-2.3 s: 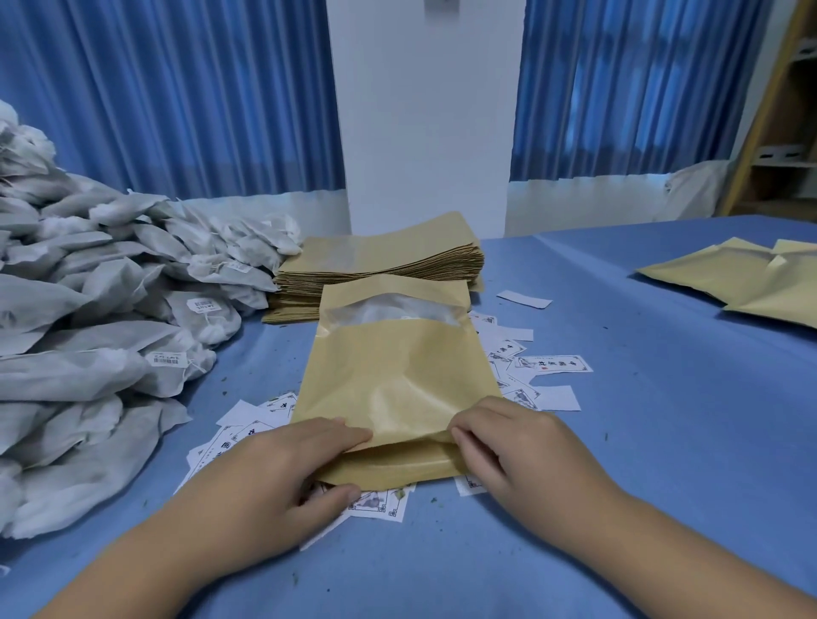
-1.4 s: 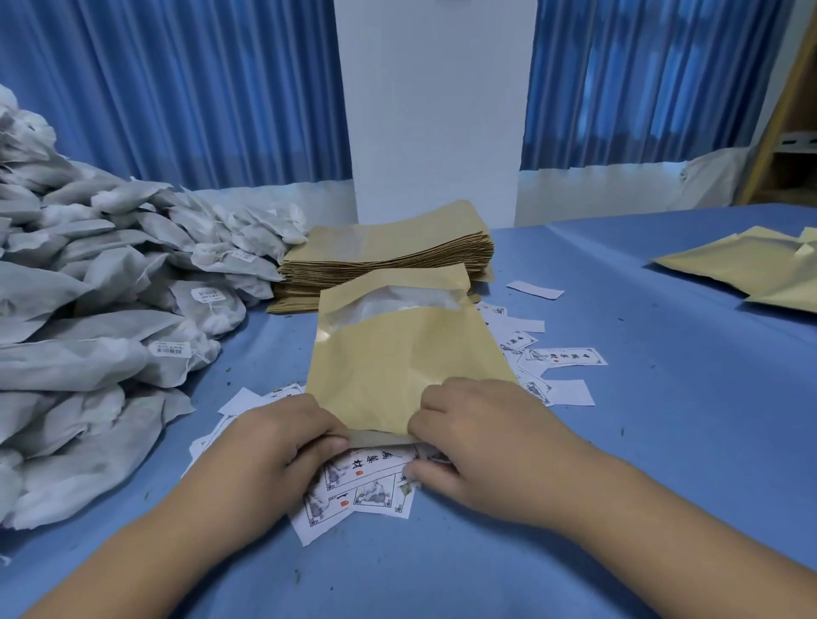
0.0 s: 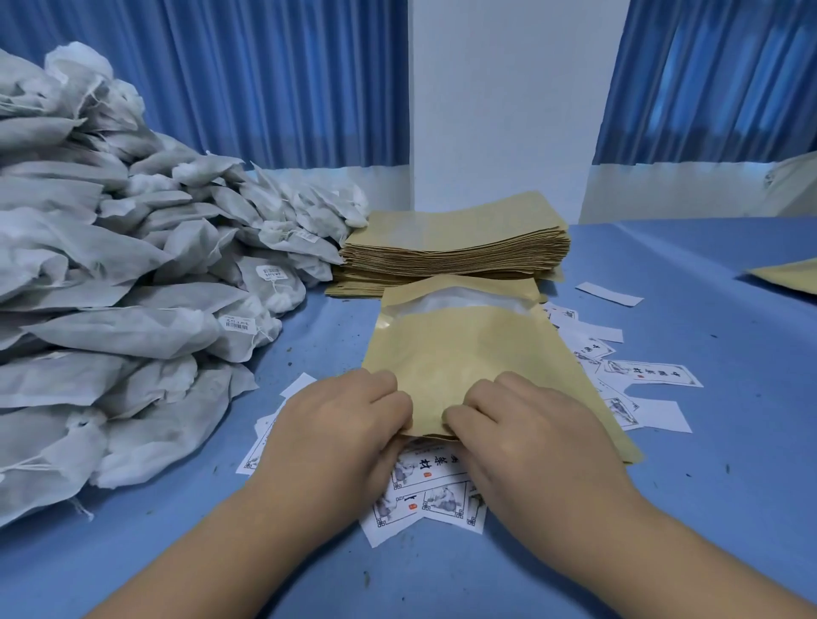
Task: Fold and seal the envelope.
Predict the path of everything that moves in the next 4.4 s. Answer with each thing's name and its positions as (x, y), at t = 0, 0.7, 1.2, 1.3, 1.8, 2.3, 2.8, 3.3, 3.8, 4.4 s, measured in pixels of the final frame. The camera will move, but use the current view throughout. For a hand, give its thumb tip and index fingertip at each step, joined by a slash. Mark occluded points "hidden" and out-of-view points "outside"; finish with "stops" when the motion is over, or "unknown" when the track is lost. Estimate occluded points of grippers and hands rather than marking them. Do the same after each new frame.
filled kraft paper envelope: (470, 361) (465, 360) (451, 359) (446, 364) (430, 365) (435, 354) (440, 338) (468, 357) outside outside
left hand: (387, 437)/(380, 437) (398, 440)/(402, 438) (396, 442)/(399, 436) (398, 452)/(411, 443) (408, 436)/(421, 432) (403, 413)/(404, 402) (284, 324)/(329, 336) (306, 364)/(331, 378) (583, 305)/(589, 316) outside
right hand: (497, 461)/(481, 452) (515, 440)/(498, 458) (537, 456)/(512, 452) (532, 457)/(507, 458) (510, 435)/(496, 444) (503, 401)/(499, 409) (521, 378)/(545, 345) (528, 461)/(527, 348) outside outside

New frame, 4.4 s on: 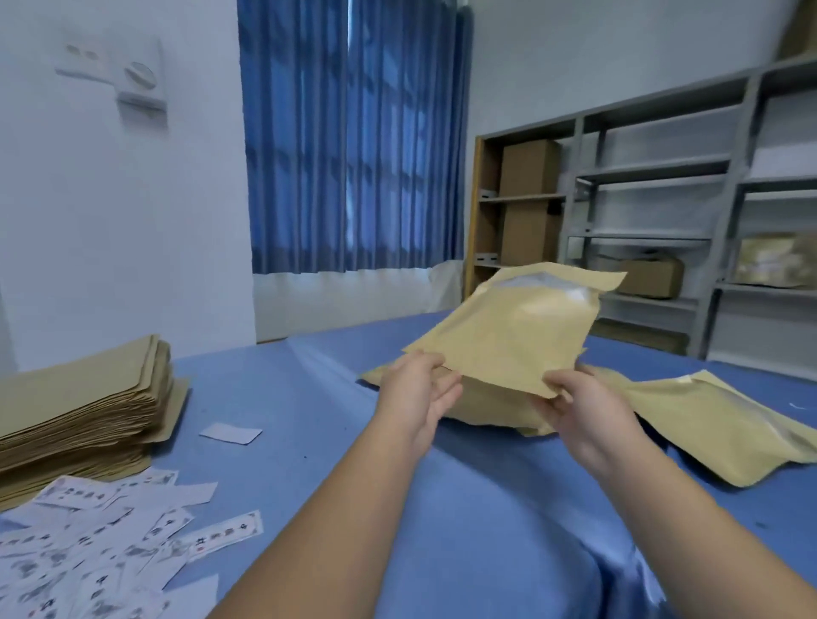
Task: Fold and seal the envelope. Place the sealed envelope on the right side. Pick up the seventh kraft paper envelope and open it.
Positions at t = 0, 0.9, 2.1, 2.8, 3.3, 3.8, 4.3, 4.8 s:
filled kraft paper envelope: (523, 328) (577, 385) hidden hidden hidden hidden hidden hidden
flat kraft paper envelope: (64, 383) (64, 383) (9, 403) outside outside (6, 549) outside (138, 592)
left hand: (444, 362)/(441, 356) (322, 421)/(333, 413) outside outside outside outside outside outside
right hand: (541, 376)/(542, 356) (419, 415)/(414, 414) outside outside outside outside outside outside

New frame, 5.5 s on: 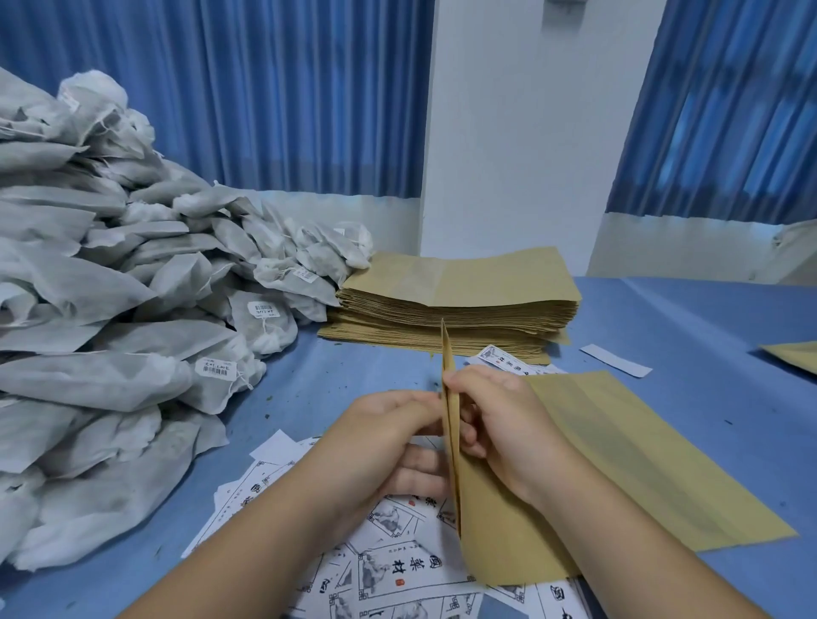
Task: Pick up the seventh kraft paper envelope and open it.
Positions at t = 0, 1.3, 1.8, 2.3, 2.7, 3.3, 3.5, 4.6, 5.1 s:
flat kraft paper envelope: (594, 470) (593, 493) (584, 480) (591, 487) (590, 490) (576, 487) (557, 502) (542, 497) (539, 468)
left hand: (448, 402)/(472, 421) (445, 427)/(482, 426) (435, 403)/(456, 436) (473, 432)/(489, 443) (464, 437)/(495, 439) (453, 438)/(464, 423) (449, 454)/(467, 429) (424, 428)/(446, 410) (401, 392)/(410, 415)
right hand: (439, 377)/(456, 397) (464, 374)/(498, 388) (410, 379)/(468, 412) (456, 388)/(484, 426) (459, 382)/(489, 413) (445, 399)/(490, 420) (459, 411)/(500, 425) (415, 385)/(460, 396) (430, 361)/(452, 385)

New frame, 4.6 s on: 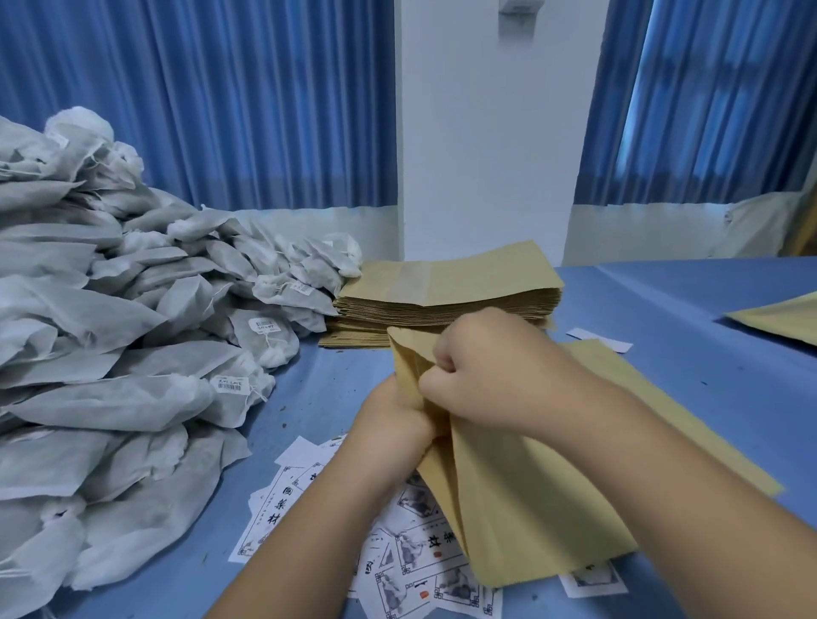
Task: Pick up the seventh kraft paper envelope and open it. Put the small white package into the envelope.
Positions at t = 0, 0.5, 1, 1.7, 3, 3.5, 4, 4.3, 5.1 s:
flat kraft paper envelope: (555, 459) (549, 436) (558, 443) (541, 433) (569, 397) (534, 370) (545, 361) (551, 363) (549, 356)
small white herb sachet: hidden hidden hidden hidden hidden hidden (344, 231) (344, 231) (336, 252)
left hand: (441, 414)/(458, 396) (415, 385)/(426, 403) (418, 364)/(421, 403) (432, 401)/(412, 426) (434, 364)/(446, 361) (457, 349)/(471, 362) (447, 319)/(476, 312) (360, 277)/(370, 269) (339, 277)/(348, 257)
right hand: (431, 374)/(474, 378) (440, 352)/(464, 371) (427, 385)/(441, 402) (597, 356)/(583, 362) (432, 369)/(429, 354) (470, 300)/(456, 311) (474, 295)/(458, 293) (480, 295)/(459, 292) (477, 291)/(456, 276)

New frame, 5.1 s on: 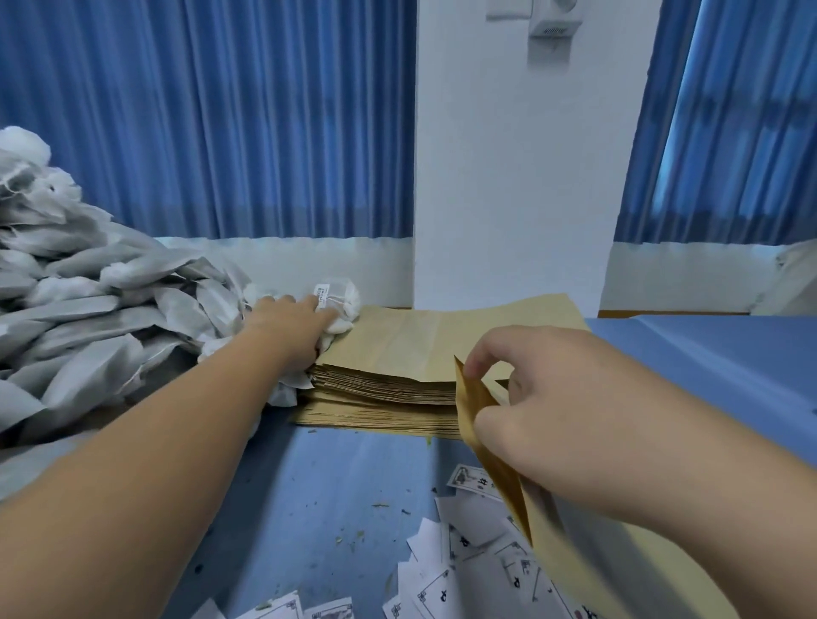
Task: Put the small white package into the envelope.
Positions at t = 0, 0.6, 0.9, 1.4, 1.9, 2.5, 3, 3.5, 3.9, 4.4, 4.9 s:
flat kraft paper envelope: (613, 549) (649, 554) (687, 557) (667, 528) (659, 527) (667, 536) (652, 527) (669, 537) (649, 528) (638, 524) (617, 527)
small white herb sachet: (304, 313) (347, 298) (460, 405) (471, 493) (478, 533) (484, 482) (527, 548) hidden hidden hidden hidden
small white herb sachet: (253, 362) (253, 362) (253, 362) (253, 362) (253, 362) (253, 362) (253, 362) (253, 362) (253, 362) (273, 362) (280, 365)
left hand: (321, 334)/(337, 307) (340, 277)/(347, 298) (424, 342)/(449, 339) (437, 398)/(470, 404) (448, 426)/(436, 454) (444, 381)/(453, 409) (481, 425)/(468, 440) (504, 438)/(497, 471) (431, 381)/(461, 407) (271, 381)/(272, 335) (283, 366)/(284, 333)
right hand: (486, 404)/(456, 375) (498, 423)/(477, 379) (519, 403)/(517, 376) (537, 390)/(496, 336) (526, 415)/(468, 360) (508, 420)/(463, 363) (508, 402)/(463, 357) (523, 389)/(476, 348) (518, 380)/(486, 341) (513, 388)/(475, 344) (504, 411)/(460, 358)

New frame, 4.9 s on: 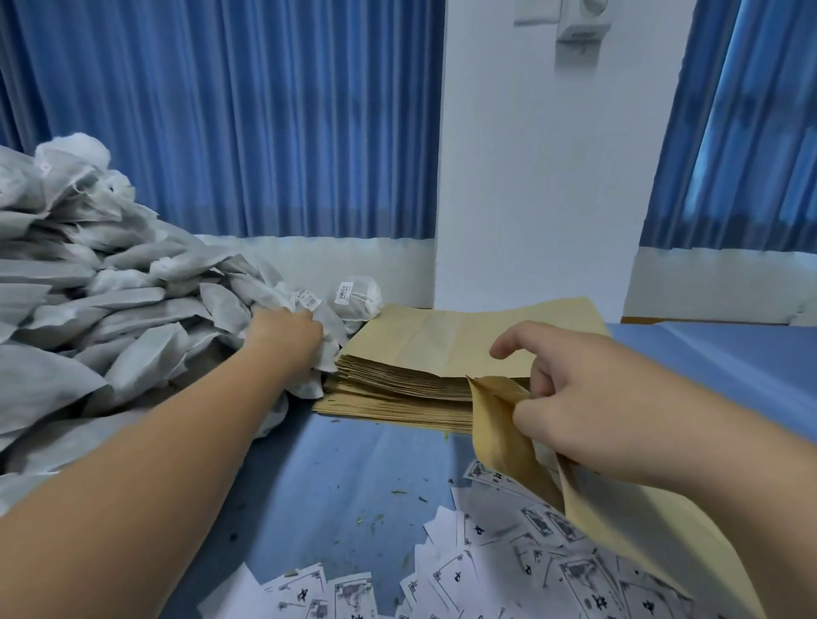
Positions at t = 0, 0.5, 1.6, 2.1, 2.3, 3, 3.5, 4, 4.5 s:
flat kraft paper envelope: (625, 517) (650, 506) (685, 523) (683, 520) (690, 524) (691, 521) (680, 515) (679, 513) (693, 516)
small white herb sachet: (306, 357) (326, 356) (492, 482) (506, 438) (508, 396) (552, 452) (567, 468) (565, 453) (589, 476)
left hand: (309, 358)/(310, 327) (344, 321)/(317, 332) (454, 461)/(467, 456) (479, 427)/(488, 400) (473, 393)/(464, 385) (506, 416)/(531, 396) (529, 474)/(556, 420) (561, 434)/(565, 430) (588, 470)/(596, 427)
right hand: (519, 404)/(478, 353) (535, 394)/(497, 346) (553, 404)/(506, 353) (541, 405)/(499, 361) (554, 407)/(518, 381) (554, 403)/(504, 364) (551, 412)/(506, 375) (551, 401)/(507, 363) (549, 382)/(518, 349)

